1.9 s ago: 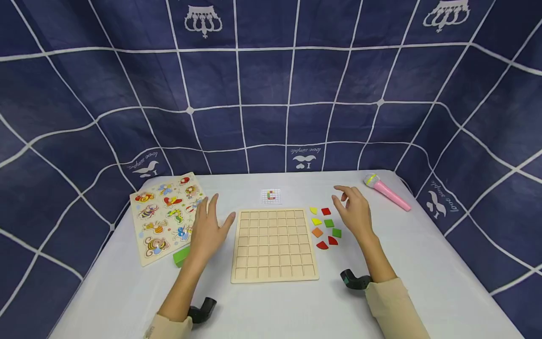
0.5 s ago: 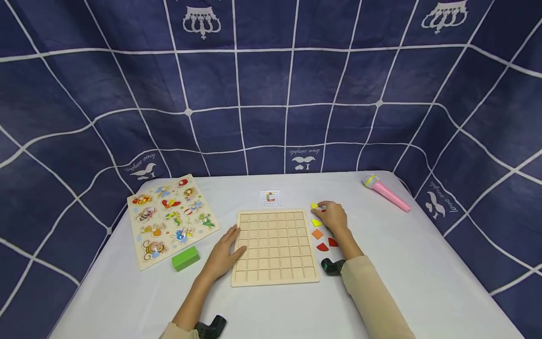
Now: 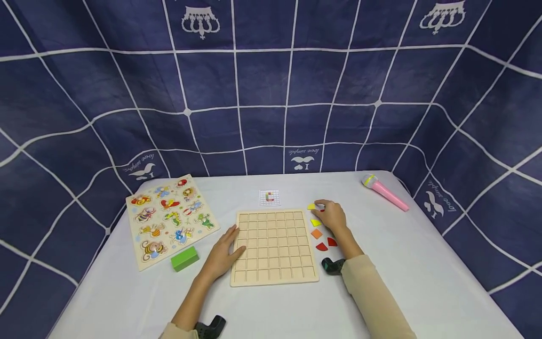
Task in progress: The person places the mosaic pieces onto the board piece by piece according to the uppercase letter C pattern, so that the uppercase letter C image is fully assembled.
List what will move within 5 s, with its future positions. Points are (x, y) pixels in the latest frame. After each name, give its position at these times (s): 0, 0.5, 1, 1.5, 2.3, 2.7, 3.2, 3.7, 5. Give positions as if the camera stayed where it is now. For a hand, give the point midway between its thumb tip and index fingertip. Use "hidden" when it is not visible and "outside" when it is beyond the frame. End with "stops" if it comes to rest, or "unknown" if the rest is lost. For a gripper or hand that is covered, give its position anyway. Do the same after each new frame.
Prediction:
yellow quarter-circle tile: (312, 206) (312, 205) (312, 209) (310, 209) (307, 206) (288, 209) (280, 221) stops
right hand: (312, 209) (312, 207) (313, 213) (310, 213) (304, 209) (285, 212) (276, 224) (276, 225) (325, 213)

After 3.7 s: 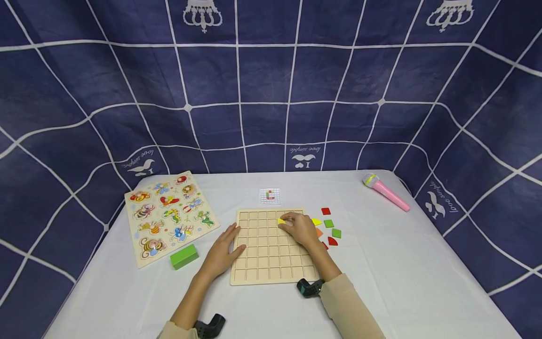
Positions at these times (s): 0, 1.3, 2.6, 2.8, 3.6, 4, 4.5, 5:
red square tile: (325, 211) (325, 211) (284, 202) (275, 207) (271, 222) stops
right hand: (276, 224) (326, 212) (284, 204) (273, 209) (269, 224) (277, 220) (310, 221) (311, 218)

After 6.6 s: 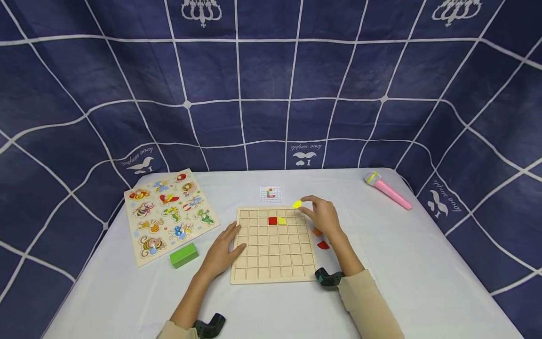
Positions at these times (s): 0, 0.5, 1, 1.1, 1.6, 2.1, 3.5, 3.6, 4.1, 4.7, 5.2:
yellow quarter-circle tile: (297, 204) (265, 215) (263, 220) stops
green square tile: (329, 222) (329, 222) (329, 222) (329, 222) (329, 222) (329, 222) (328, 219) (328, 218) (311, 216) (268, 225) (264, 229)
right hand: (297, 206) (264, 216) (262, 223) (262, 223) (263, 223) (285, 215) (330, 221) (330, 221) (313, 219) (267, 227) (263, 231)

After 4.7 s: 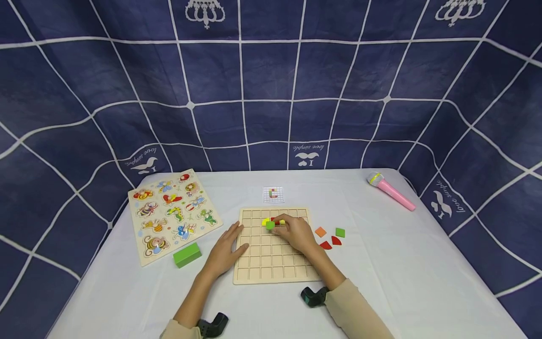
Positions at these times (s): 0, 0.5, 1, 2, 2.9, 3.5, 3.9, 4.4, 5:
green square tile: (340, 233) (340, 233) (340, 233) (340, 232) (337, 225) (283, 230) (267, 238) stops
right hand: (269, 227) (265, 231) (266, 231) (341, 233) (337, 229) (283, 233) (265, 241) (264, 242) (294, 236)

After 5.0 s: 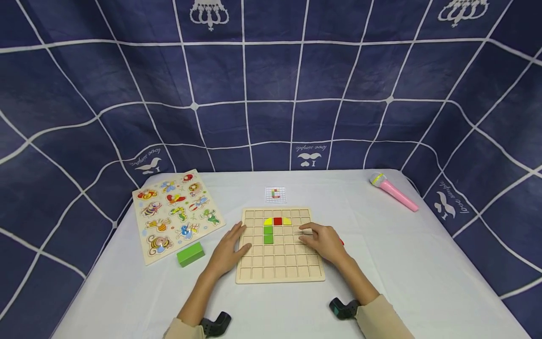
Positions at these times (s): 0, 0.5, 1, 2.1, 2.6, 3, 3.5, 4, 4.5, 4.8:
red quarter-circle tile: (328, 246) (327, 246) (328, 244) (319, 238) (280, 243) (271, 247) stops
right hand: (296, 236) (325, 242) (327, 248) (318, 242) (280, 248) (270, 251) (267, 252) (267, 252) (285, 244) (314, 237)

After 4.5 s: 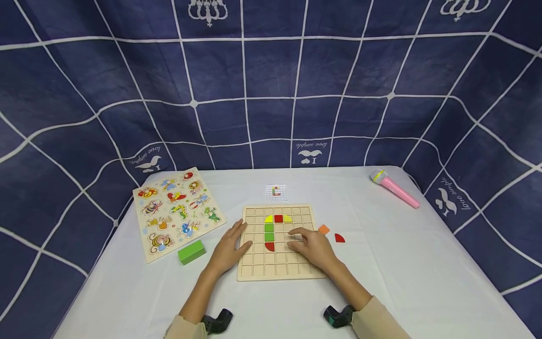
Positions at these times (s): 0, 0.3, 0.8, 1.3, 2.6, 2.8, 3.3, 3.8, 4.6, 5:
orange square tile: (324, 229) (324, 229) (324, 230) (312, 224) (280, 247) stops
right hand: (286, 242) (315, 234) (325, 234) (313, 229) (297, 247) (312, 244) (336, 241) (336, 240) (332, 237) (331, 238)

